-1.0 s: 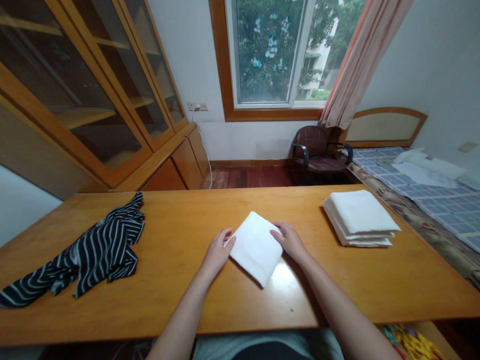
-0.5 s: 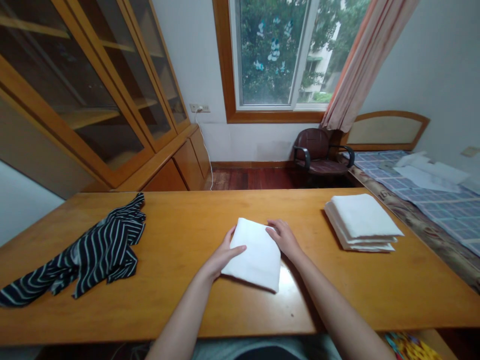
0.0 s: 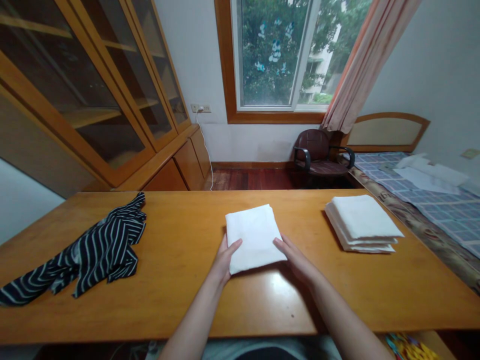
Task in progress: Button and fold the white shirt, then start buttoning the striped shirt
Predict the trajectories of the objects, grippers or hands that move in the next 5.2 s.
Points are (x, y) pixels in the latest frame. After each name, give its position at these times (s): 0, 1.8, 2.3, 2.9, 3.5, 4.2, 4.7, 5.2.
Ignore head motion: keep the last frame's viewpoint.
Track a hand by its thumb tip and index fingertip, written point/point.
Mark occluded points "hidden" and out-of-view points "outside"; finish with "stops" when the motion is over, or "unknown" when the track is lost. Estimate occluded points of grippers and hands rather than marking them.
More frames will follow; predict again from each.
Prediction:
folded white shirt: (254, 238) (369, 210) stops
black and white striped shirt: (94, 252) (94, 252) (94, 252) (92, 248) (201, 225) (264, 236) (263, 246) (249, 262)
left hand: (242, 240)/(237, 229) (253, 246)/(254, 238) (251, 246)/(254, 240) (134, 239)/(118, 238) (217, 251)/(219, 245) (233, 259)/(235, 248) (237, 267)/(246, 258) (192, 237)/(202, 233)
right hand: (276, 239)/(269, 232) (397, 217)/(402, 215) (336, 238)/(328, 230) (302, 248)/(296, 242) (282, 251)/(276, 244) (262, 248)/(257, 245) (256, 229)/(251, 214) (256, 220)/(265, 226)

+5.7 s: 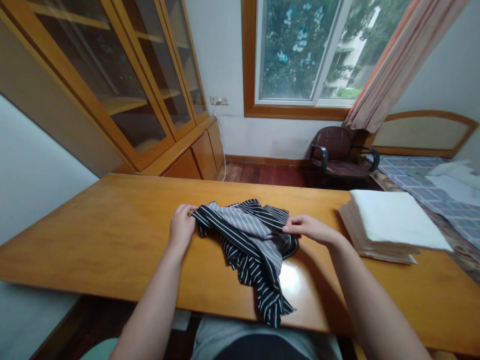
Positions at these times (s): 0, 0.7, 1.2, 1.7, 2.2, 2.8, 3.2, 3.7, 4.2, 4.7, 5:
black and white striped shirt: (251, 243) (243, 241) (244, 238) (241, 237) (237, 229) (245, 237) (244, 238) (232, 239) (256, 266) (271, 272) (275, 277)
left hand: (193, 214)/(198, 211) (167, 220)/(170, 218) (237, 234)/(238, 216) (254, 227)/(253, 221) (230, 222)/(232, 221) (236, 210)/(247, 199) (230, 217)/(233, 215) (215, 219)/(211, 220) (245, 254)/(231, 267) (242, 300)/(234, 314) (238, 232)/(237, 238)
right hand: (283, 230)/(292, 234) (325, 200)/(327, 206) (267, 223)/(269, 206) (276, 218)/(277, 217) (274, 253)/(271, 235) (302, 225)/(301, 218) (310, 218)/(308, 215) (261, 255)/(260, 247) (282, 230)/(280, 223) (306, 232)/(293, 228) (312, 238)/(306, 243)

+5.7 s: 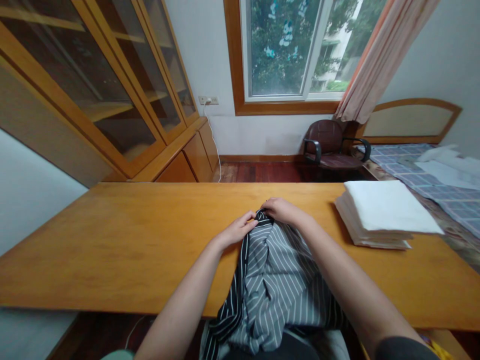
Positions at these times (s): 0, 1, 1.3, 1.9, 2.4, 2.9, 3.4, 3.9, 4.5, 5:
black and white striped shirt: (275, 280) (284, 268) (283, 269) (256, 268) (255, 267) (255, 268) (257, 267) (256, 268) (256, 269) (263, 267)
left hand: (258, 222)/(257, 225) (263, 234)/(256, 217) (253, 234)/(255, 230) (193, 210)/(193, 211) (197, 211)/(195, 213) (207, 220)/(206, 210) (201, 206)/(202, 206) (213, 210)/(208, 195) (211, 212)/(207, 202) (243, 215)/(237, 194)
right hand: (266, 212)/(260, 213) (295, 169)/(292, 169) (295, 172)/(292, 172) (289, 212)/(288, 204) (297, 196)/(298, 195) (310, 207)/(306, 201) (304, 196)/(302, 196) (297, 196)/(294, 185) (302, 208)/(305, 207) (298, 193)/(297, 196)

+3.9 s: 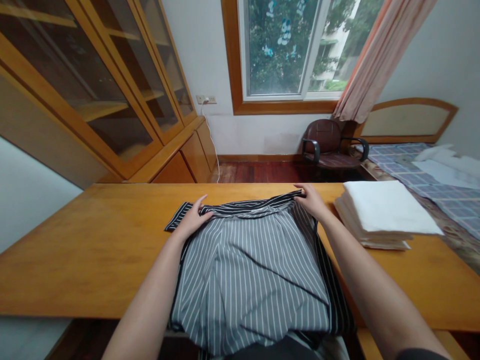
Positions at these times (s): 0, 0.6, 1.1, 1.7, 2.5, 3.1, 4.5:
black and white striped shirt: (255, 270) (255, 271) (262, 269) (261, 274) (261, 270) (265, 267) (266, 265)
left hand: (211, 212)/(206, 197) (209, 213)/(205, 203) (241, 217)/(236, 195) (252, 216)/(258, 208) (245, 211)/(249, 211) (233, 206)/(229, 212) (210, 204)/(210, 205)
right hand: (296, 197)/(293, 186) (301, 208)/(304, 208) (297, 193)/(296, 196) (279, 213)/(275, 210) (277, 211)/(274, 210) (306, 201)/(304, 199) (310, 188)/(307, 187)

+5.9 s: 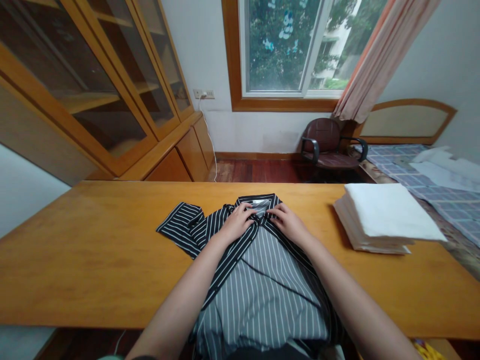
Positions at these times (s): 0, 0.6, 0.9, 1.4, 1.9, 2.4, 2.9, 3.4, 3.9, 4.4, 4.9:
black and white striped shirt: (260, 275) (260, 273) (259, 270) (254, 255) stops
right hand: (272, 219)/(266, 213) (265, 217)/(263, 218) (260, 214)/(259, 215) (262, 216)/(259, 214) (261, 218)/(259, 219) (262, 217)/(261, 217) (259, 216)/(258, 217) (260, 214)/(260, 214) (261, 214)/(260, 214) (262, 211)/(262, 213) (259, 214)/(258, 215)

